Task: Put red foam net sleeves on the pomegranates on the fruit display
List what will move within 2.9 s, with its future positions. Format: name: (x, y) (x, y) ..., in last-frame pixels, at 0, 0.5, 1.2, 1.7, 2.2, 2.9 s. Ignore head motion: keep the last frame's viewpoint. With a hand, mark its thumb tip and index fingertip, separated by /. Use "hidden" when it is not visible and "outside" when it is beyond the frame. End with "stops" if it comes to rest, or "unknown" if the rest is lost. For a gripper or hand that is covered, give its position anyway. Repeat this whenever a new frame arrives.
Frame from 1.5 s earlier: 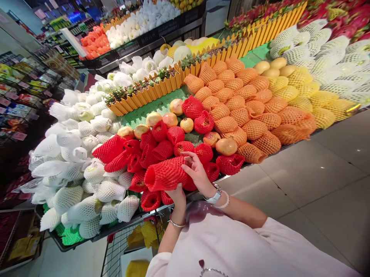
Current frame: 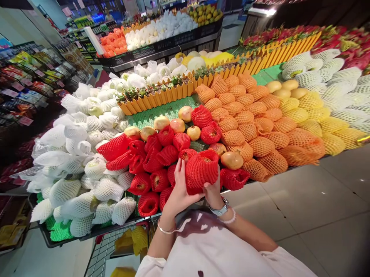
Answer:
pomegranate in red foam net sleeve: (202, 171) (191, 154) (197, 143) (196, 150) (193, 153) (176, 182)
left hand: (204, 193)/(184, 161) (203, 168)/(179, 146) (198, 159)/(190, 136) (195, 160)/(195, 157) (196, 161)/(196, 158) (122, 172)/(122, 163)
right hand: (203, 181)/(212, 159) (209, 167)/(213, 141) (197, 147)/(198, 132) (201, 152)/(192, 147) (198, 156)/(192, 148) (183, 164)/(176, 156)

